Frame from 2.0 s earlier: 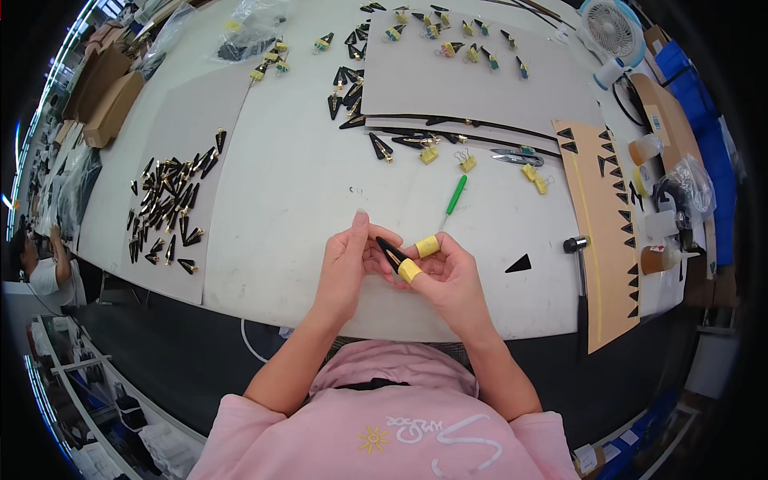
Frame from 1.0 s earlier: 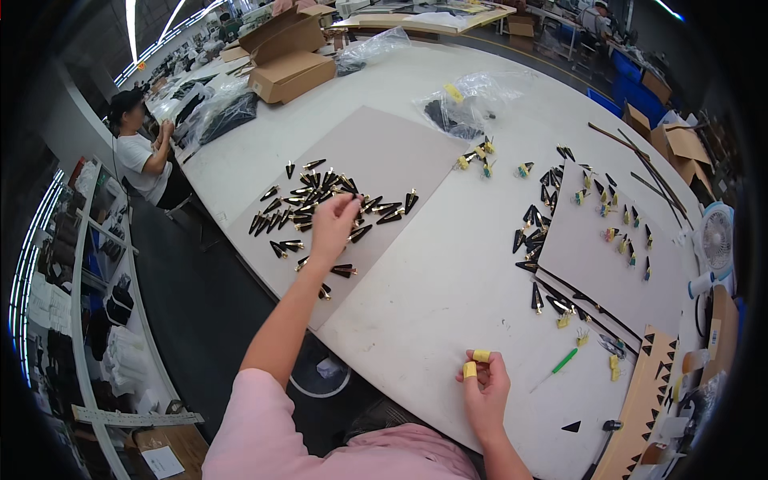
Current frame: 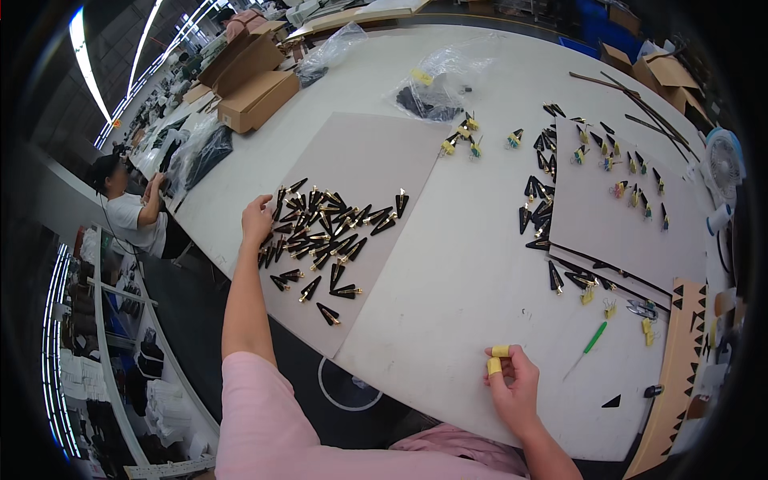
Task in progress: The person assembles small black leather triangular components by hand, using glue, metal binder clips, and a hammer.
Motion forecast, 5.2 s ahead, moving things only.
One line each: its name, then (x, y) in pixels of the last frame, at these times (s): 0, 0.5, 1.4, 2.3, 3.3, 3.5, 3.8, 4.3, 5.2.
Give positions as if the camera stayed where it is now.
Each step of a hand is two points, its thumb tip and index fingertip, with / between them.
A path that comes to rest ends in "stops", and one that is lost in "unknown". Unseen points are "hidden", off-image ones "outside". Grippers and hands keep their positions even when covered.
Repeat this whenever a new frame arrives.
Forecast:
black leather triangle with gold fitting: (276, 211) (257, 226) hidden hidden hidden hidden hidden hidden hidden
black leather piece in yellow-taped binder clip: hidden hidden hidden (569, 358) (513, 379) (512, 378) (524, 373) stops
flat black leather triangle: (677, 302) (677, 302) (677, 302) (677, 302) (676, 301) (676, 301) (692, 309) (611, 361) hidden
yellow tape finger sleeve: (494, 366) (483, 366) (629, 415) (655, 402) (668, 304) (661, 314) (648, 330) (616, 363) (631, 373)
left hand: (269, 206)/(270, 195) (258, 248)/(254, 240) (474, 200)/(478, 178) (540, 355)/(539, 345) (514, 363)/(511, 352) (513, 360)/(513, 349) (513, 351)/(514, 334) (611, 371)/(623, 350) (613, 364)/(621, 355)
right hand: (496, 364)/(492, 357) (484, 368)/(482, 356) (626, 408)/(631, 404) (659, 401)/(671, 376) (669, 307)/(673, 300) (679, 305)/(681, 305) (695, 317)/(692, 315) (617, 363)/(616, 358) (631, 369)/(629, 354)

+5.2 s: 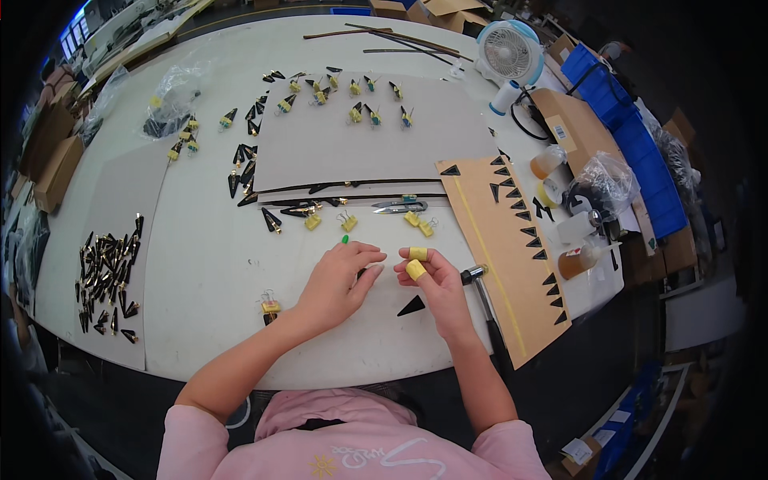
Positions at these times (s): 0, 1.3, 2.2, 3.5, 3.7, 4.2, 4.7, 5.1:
yellow tape finger sleeve: (415, 270) hidden hidden (376, 339) (377, 328) (376, 330) (370, 328) (375, 346)
left hand: (375, 271)/(384, 259) (370, 368)/(366, 359) (380, 419)/(377, 399) (358, 353)/(368, 335) (366, 348)/(375, 319) (364, 345)/(374, 320) (360, 343)/(373, 317) (364, 357)/(384, 332)
right hand: (411, 266)/(402, 254) (364, 366)/(354, 330) (364, 412)/(351, 361) (369, 338)/(375, 270) (374, 322)/(389, 265) (373, 327)/(383, 285) (367, 329)/(359, 308) (377, 347)/(395, 288)

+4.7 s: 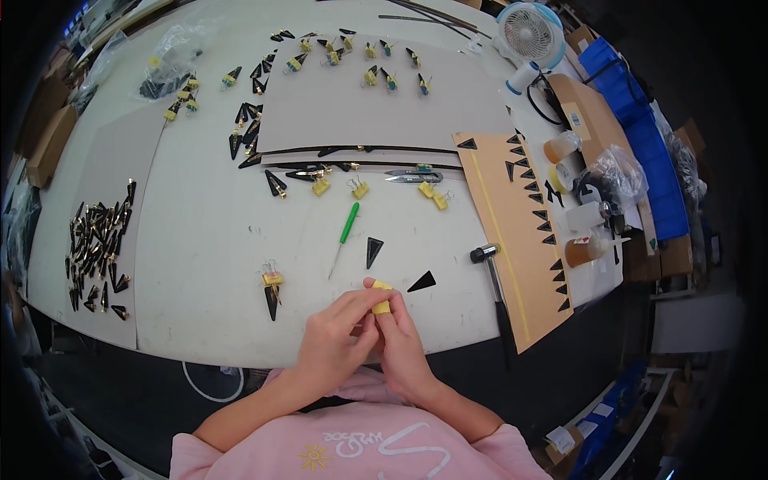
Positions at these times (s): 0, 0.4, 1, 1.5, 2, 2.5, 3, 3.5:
yellow tape finger sleeve: (380, 306) (386, 326) (390, 328) (389, 322) (399, 327) (428, 327) (412, 337) (439, 200)
left hand: (369, 322)/(385, 295) (375, 338)/(397, 311) (377, 340)/(396, 320) (385, 337)/(406, 310) (385, 341)/(405, 317) (418, 344)/(440, 320) (409, 348)/(423, 336) (428, 222)/(435, 209)
right hand: (376, 306)/(368, 283) (387, 327)/(409, 264) (383, 330)/(398, 261) (393, 324)/(397, 267) (391, 328)/(386, 295) (420, 332)/(425, 295) (418, 339)/(448, 272) (465, 264)/(480, 230)

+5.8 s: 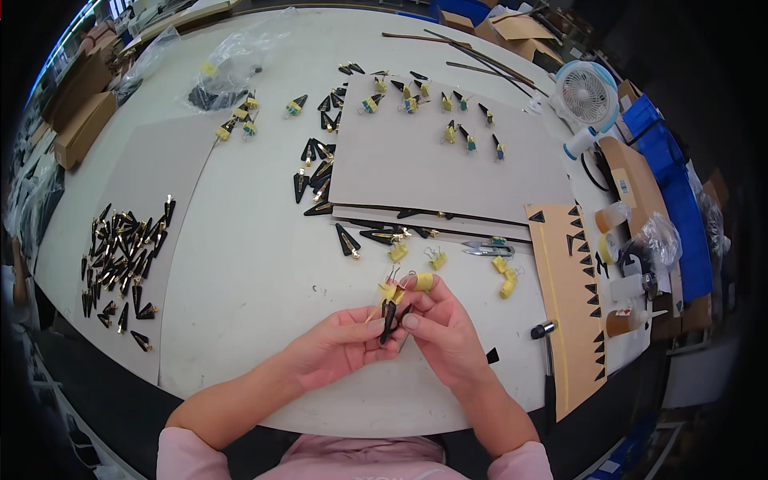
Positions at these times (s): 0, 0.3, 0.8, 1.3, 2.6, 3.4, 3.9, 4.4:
black leather piece in yellow-taped binder clip: (390, 307) (368, 285) (358, 354) (363, 366) (370, 350) (380, 354) stops
flat black leather triangle: (406, 314) (419, 304) (409, 374) (388, 383) (394, 367) (394, 359) stops
left hand: (375, 319)/(403, 307) (362, 300)/(369, 287) (363, 372)/(361, 343) (365, 383)/(364, 361) (368, 368)/(369, 347) (374, 368)/(376, 346) stops
right hand: (407, 319)/(404, 283) (423, 304)/(414, 278) (404, 380)/(394, 365) (391, 391)/(388, 374) (399, 370)/(401, 363) (396, 365)/(394, 356) stops

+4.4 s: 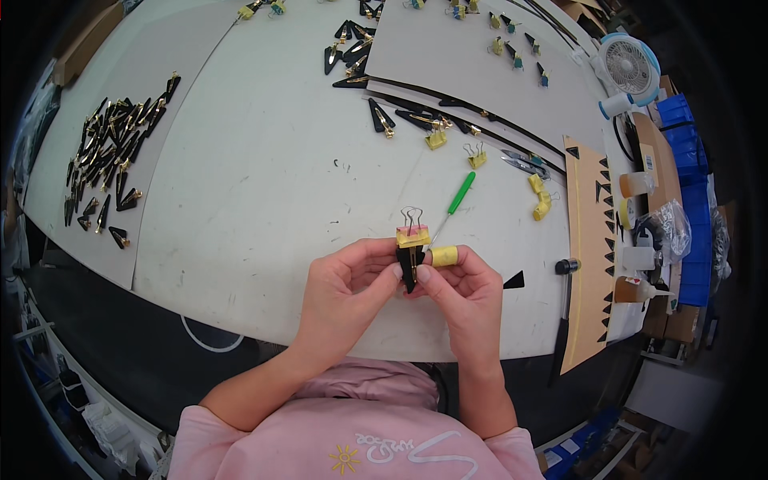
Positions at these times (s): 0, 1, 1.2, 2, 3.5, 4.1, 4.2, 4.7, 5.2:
black leather piece in yellow-taped binder clip: (412, 251) (412, 250) (411, 252) (412, 251) (398, 231) (390, 228) stops
flat black leather triangle: (418, 260) (414, 263) (414, 264) (413, 264) (396, 244) (390, 240) stops
left hand: (399, 271)/(406, 245) (398, 265)/(407, 245) (397, 263)/(405, 246) (392, 274)/(405, 247) (390, 252)/(394, 227) (386, 247)/(385, 226) stops
right hand: (424, 269)/(421, 258) (423, 266)/(421, 257) (422, 267)/(422, 258) (423, 265)/(422, 257) (421, 256)/(408, 243) (403, 256)/(415, 239) (401, 254)/(414, 237) (398, 253)/(412, 233) (404, 246)/(412, 226)

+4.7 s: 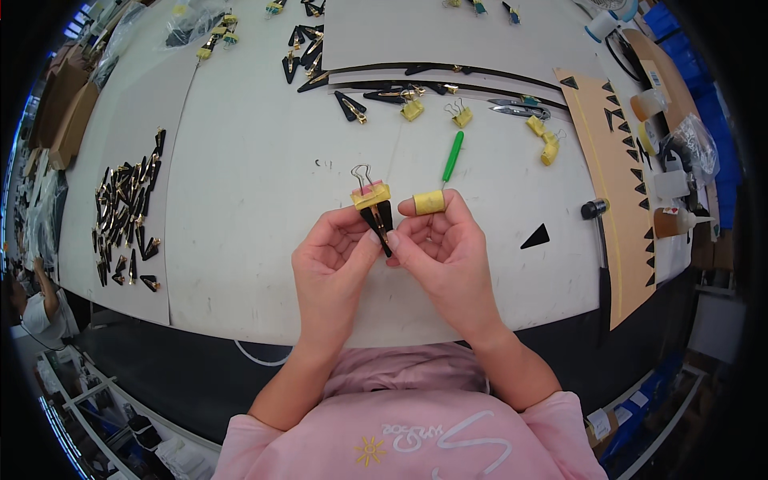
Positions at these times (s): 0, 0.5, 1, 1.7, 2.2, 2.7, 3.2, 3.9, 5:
black leather piece in yellow-taped binder clip: (376, 210) (376, 210) (375, 210) (377, 215) (384, 219) (380, 218) (389, 220) stops
left hand: (378, 232)/(372, 211) (380, 234)/(375, 208) (382, 235)/(380, 209) (382, 238)/(379, 214) (383, 241)/(381, 215) (379, 240)/(382, 220) (385, 243)/(382, 228) stops
right hand: (394, 236)/(406, 212) (397, 228)/(405, 205) (398, 228)/(409, 204) (397, 224)/(405, 209) (400, 220)/(407, 213) (412, 220)/(401, 212) stops

